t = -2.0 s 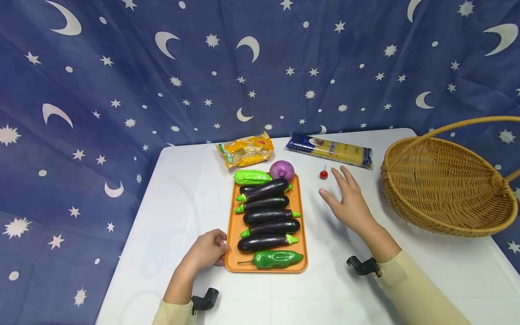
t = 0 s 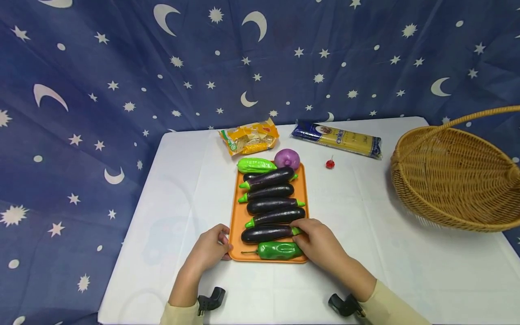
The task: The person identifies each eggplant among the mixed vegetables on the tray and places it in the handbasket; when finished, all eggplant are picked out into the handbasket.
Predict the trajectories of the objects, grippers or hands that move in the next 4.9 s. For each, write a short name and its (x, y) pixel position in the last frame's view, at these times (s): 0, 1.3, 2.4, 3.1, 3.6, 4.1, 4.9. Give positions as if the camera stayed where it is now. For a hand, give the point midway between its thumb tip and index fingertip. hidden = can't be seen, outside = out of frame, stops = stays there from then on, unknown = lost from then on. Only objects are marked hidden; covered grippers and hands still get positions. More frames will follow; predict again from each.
dark purple eggplant: (270, 234) (269, 228) (288, 193) (321, 171) (334, 165) (355, 157) (377, 153)
right hand: (292, 232) (286, 231) (306, 207) (337, 188) (352, 182) (371, 177) (393, 173)

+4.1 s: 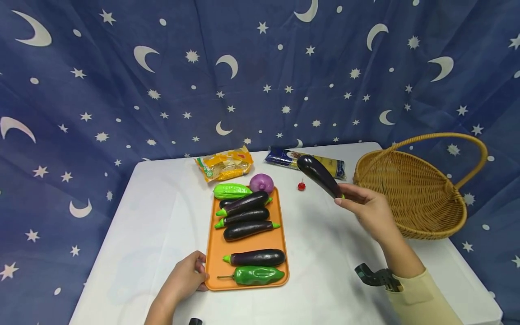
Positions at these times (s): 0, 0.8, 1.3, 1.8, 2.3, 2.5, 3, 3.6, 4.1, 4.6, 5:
dark purple eggplant: (320, 176) (339, 171) (355, 171) (370, 172) (388, 176) (395, 177) (404, 178) (402, 176) (394, 180) (389, 187) (388, 188)
right hand: (334, 193) (352, 188) (366, 190) (382, 192) (401, 194) (408, 197) (418, 197) (419, 190) (414, 188) (408, 189) (408, 191)

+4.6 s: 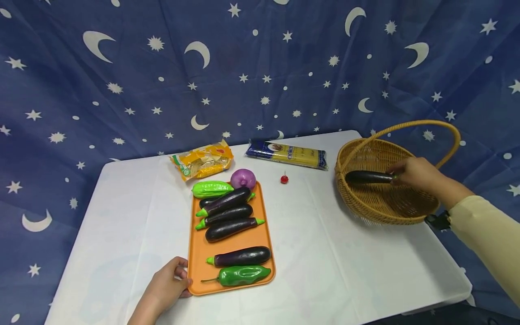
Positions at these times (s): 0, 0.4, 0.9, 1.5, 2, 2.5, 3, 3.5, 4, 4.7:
right hand: (388, 178) (388, 180) (387, 172) (381, 167) (374, 168) (365, 174) (347, 179) (329, 183) (310, 192) (286, 208)

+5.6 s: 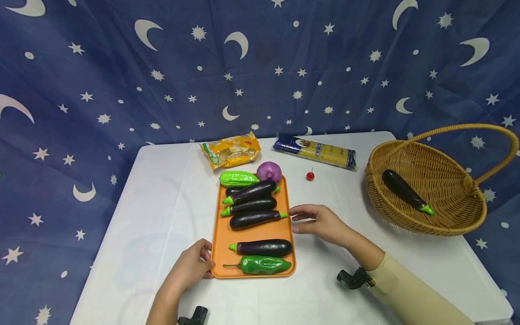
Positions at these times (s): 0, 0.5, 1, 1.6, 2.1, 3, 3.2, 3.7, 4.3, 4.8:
dark purple eggplant: (262, 247) (262, 247) (262, 247) (262, 247) (263, 246) (263, 237) (263, 233) (263, 221) (270, 206) (281, 192)
right hand: (290, 221) (282, 232) (276, 238) (273, 246) (272, 248) (272, 239) (273, 235) (273, 224) (281, 210) (292, 197)

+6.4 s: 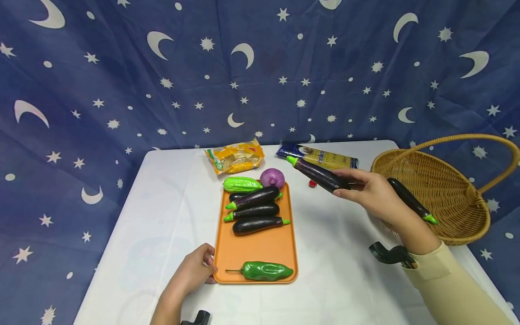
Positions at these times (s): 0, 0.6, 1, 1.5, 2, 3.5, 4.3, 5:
dark purple eggplant: (318, 174) (340, 170) (354, 168) (373, 167) (385, 169) (423, 186) (425, 189) (411, 200)
right hand: (332, 183) (351, 179) (365, 179) (382, 178) (395, 180) (436, 199) (438, 199) (427, 205)

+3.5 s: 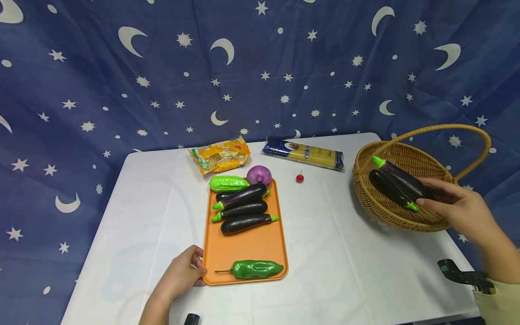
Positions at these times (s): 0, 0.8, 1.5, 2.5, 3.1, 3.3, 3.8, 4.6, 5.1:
dark purple eggplant: (402, 179) (405, 181) (392, 192) (394, 204) stops
right hand: (416, 189) (419, 188) (409, 194) (413, 195) (419, 173) (416, 170) (402, 168) (354, 173) (330, 179)

